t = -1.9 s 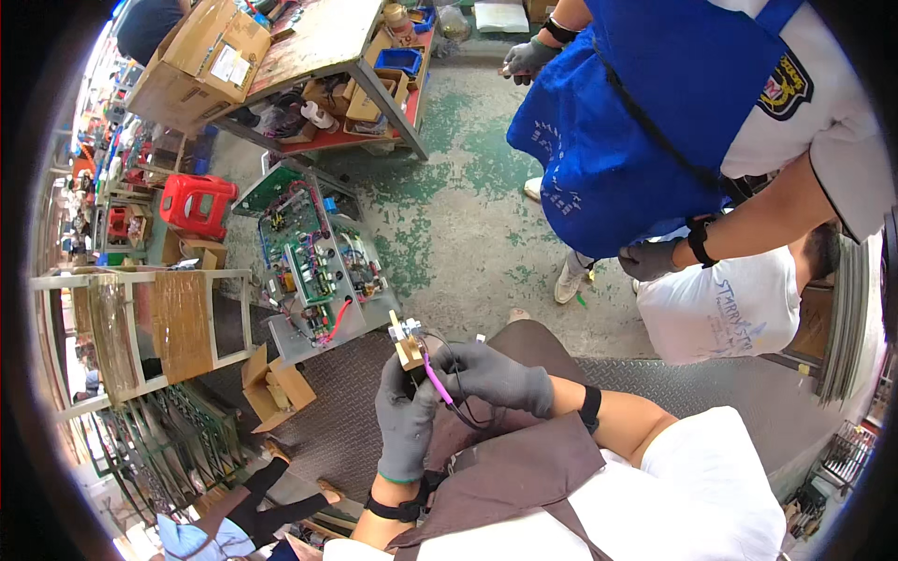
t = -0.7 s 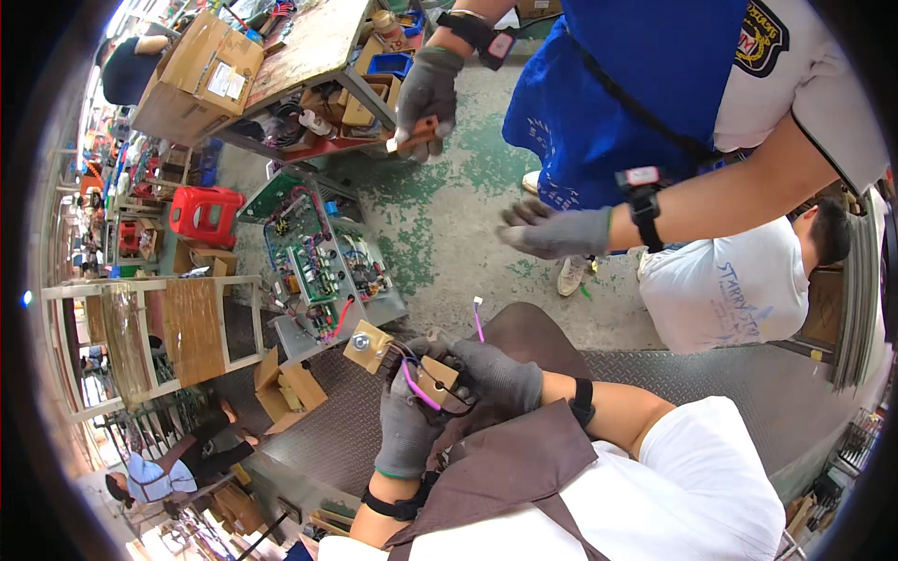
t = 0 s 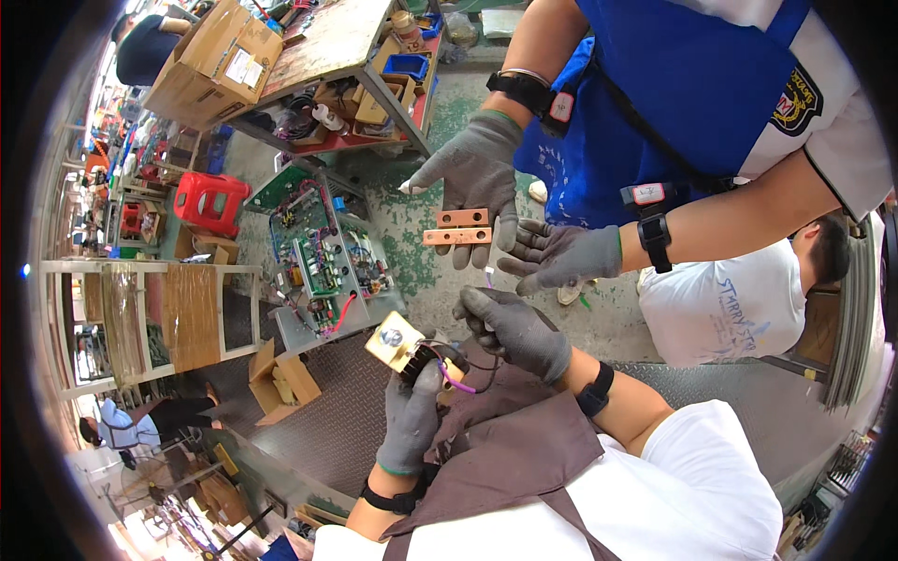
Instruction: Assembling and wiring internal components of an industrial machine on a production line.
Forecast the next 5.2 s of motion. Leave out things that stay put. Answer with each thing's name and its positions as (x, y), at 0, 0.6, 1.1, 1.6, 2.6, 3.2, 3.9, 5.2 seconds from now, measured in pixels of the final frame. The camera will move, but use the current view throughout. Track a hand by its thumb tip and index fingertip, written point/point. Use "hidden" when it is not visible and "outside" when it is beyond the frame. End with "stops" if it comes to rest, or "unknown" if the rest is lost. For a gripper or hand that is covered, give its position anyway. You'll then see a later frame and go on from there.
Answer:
brass current shunt with bolts and purple-black wires: (415, 360) (419, 362) (423, 363) (425, 357) (419, 335) (406, 372) (415, 379) (431, 473)
left hand: (433, 366)/(437, 344) (430, 380)/(409, 331) (433, 382)/(414, 333) (435, 380)/(416, 332) (430, 352)/(413, 313) (418, 391)/(397, 347) (421, 400)/(404, 354) (444, 482)/(417, 454)
right hand: (468, 293)/(460, 319) (436, 339)/(443, 329) (438, 325)/(441, 341) (443, 308)/(445, 335) (430, 308)/(429, 323) (416, 341)/(420, 366) (432, 343)/(427, 362) (433, 448)/(425, 450)

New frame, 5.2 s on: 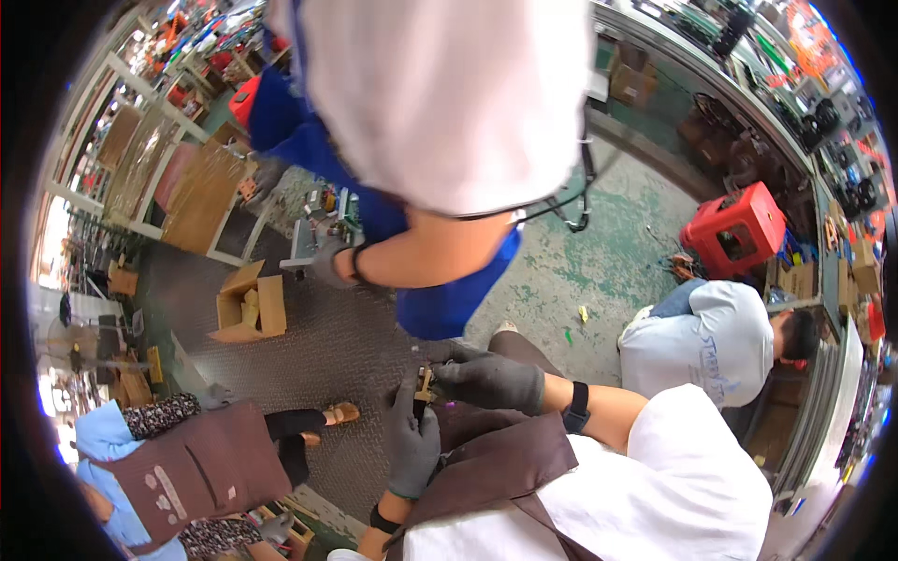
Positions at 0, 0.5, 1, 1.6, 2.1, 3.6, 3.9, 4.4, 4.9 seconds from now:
brass current shunt with bolts and purple-black wires: (422, 396) (455, 389) (552, 284) (583, 247) (584, 247) (546, 156) (533, 119) (548, 90) (518, 100)
left hand: (428, 415)/(416, 371) (455, 408)/(450, 363) (554, 305)/(544, 258) (584, 271)/(575, 224) (583, 272)/(571, 225) (544, 173)/(535, 142) (530, 134)/(528, 110) (547, 105)/(539, 83) (521, 111)/(508, 93)
right hand: (441, 362)/(428, 366) (471, 362)/(462, 365) (565, 277)/(551, 270) (590, 219)/(576, 230) (594, 217)/(575, 225) (558, 142)/(545, 149) (546, 109)/(530, 116) (559, 82)/(546, 85) (524, 89)/(516, 99)

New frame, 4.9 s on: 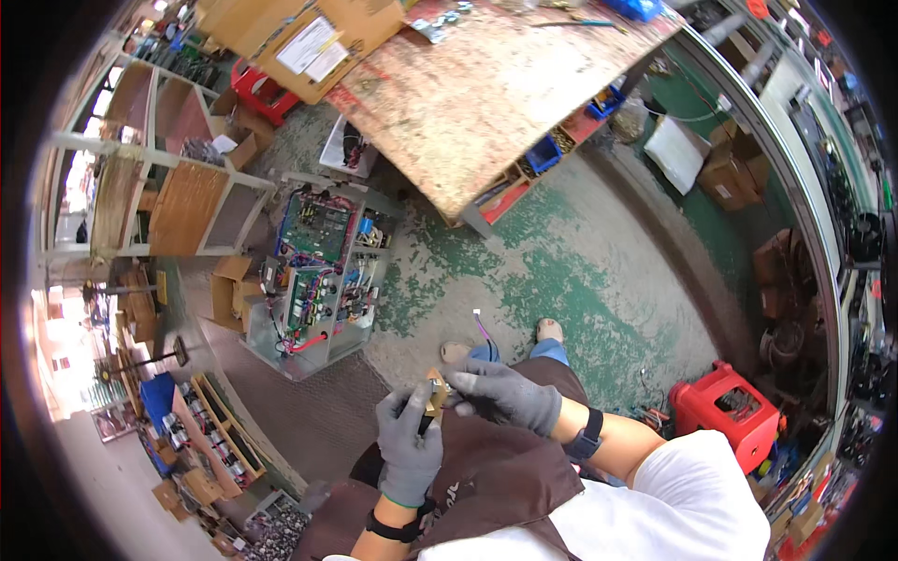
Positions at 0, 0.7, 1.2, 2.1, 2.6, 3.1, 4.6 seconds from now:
brass current shunt with bolts and purple-black wires: (434, 404) (398, 298) (419, 273) (421, 281) (426, 280) (424, 277) (431, 277)
left hand: (428, 424)/(424, 387) (399, 309)/(389, 286) (421, 281)/(415, 262) (421, 291)/(417, 273) (425, 288)/(423, 269) (428, 286)/(420, 268) (431, 285)/(428, 266)
right hand: (459, 377)/(443, 381) (403, 276)/(397, 283) (427, 257)/(420, 259) (432, 268)/(423, 267) (438, 268)/(429, 269) (433, 268)/(429, 265) (440, 262)/(431, 265)

